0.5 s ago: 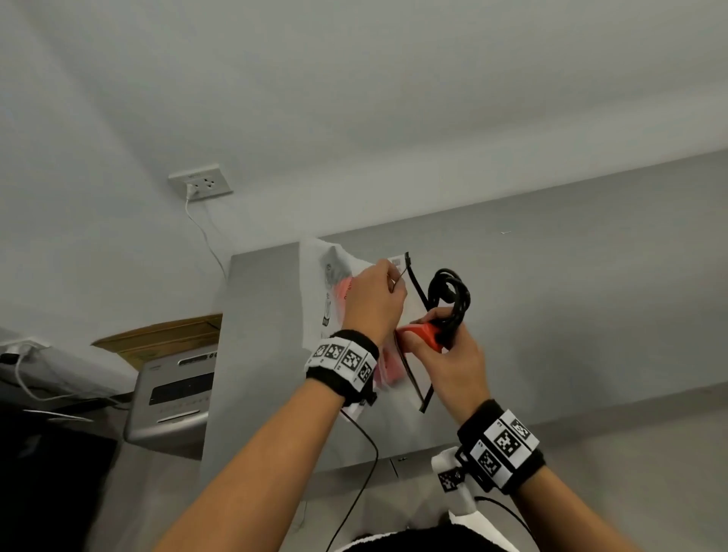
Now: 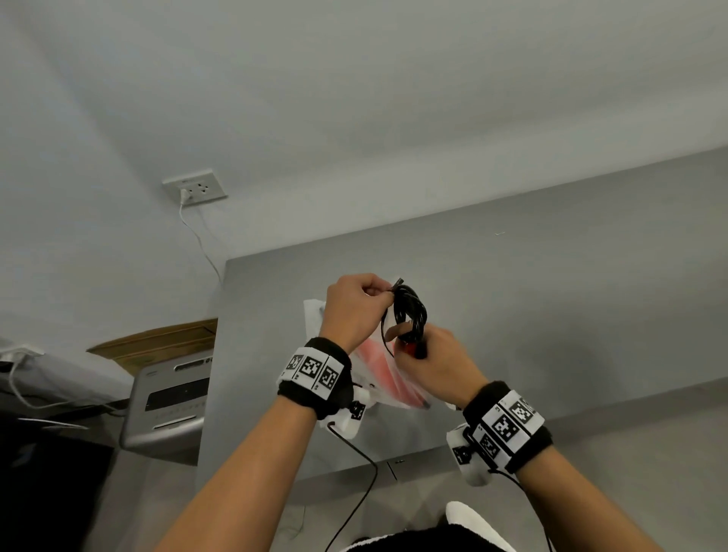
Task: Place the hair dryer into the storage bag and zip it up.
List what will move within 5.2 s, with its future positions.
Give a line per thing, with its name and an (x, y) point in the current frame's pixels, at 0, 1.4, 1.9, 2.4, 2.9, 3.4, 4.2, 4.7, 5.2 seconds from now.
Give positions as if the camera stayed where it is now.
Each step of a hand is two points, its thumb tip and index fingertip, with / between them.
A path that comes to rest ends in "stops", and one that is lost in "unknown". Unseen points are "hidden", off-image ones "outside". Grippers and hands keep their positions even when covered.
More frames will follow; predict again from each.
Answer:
orange hair dryer with black cord: (383, 364) (379, 386) (399, 396) (412, 410) (366, 372) (379, 360) (391, 371) (374, 336) (412, 381)
translucent zip storage bag: (366, 362) (358, 400) (382, 407) (358, 358) (378, 352) (386, 352) (392, 363) (401, 396) (418, 395)
left hand: (389, 292)/(394, 291) (344, 305)/(346, 314) (399, 301)/(403, 290) (437, 323)/(427, 291) (461, 349)/(447, 314) (441, 411)/(448, 378) (443, 452)/(454, 433) (438, 345)/(447, 336) (471, 316)/(468, 323)
right hand: (400, 351)/(383, 343) (400, 363)/(398, 373) (407, 357)/(423, 366) (417, 349)/(412, 345) (434, 328)/(427, 341) (432, 337)/(422, 335) (483, 371)/(483, 375) (479, 344)/(473, 345) (480, 317)/(482, 336)

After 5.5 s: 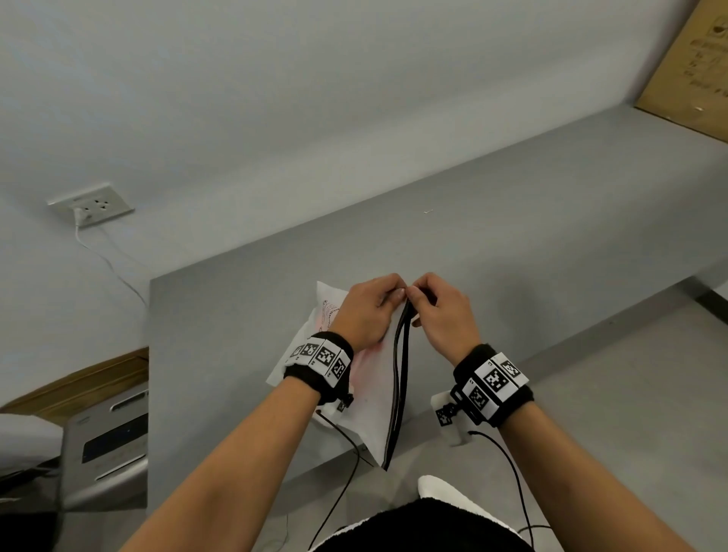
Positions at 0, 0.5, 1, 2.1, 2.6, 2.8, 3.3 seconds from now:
orange hair dryer with black cord: (362, 364) (350, 363) (346, 359) (337, 344) (332, 332) (333, 332) (349, 337)
translucent zip storage bag: (364, 381) (364, 371) (365, 365) (349, 350) (343, 336) (345, 338) (363, 338)
left hand: (401, 292)/(403, 301) (380, 277)/(386, 284) (373, 266)/(377, 273) (338, 255)/(338, 275) (323, 244)/(321, 265) (327, 245)/(324, 266) (353, 254)/(358, 260)
right hand: (409, 288)/(411, 299) (393, 271)/(396, 285) (384, 272)/(388, 284) (372, 336)/(386, 350) (396, 386)/(414, 397) (400, 386)/(418, 398) (415, 394)/(435, 399)

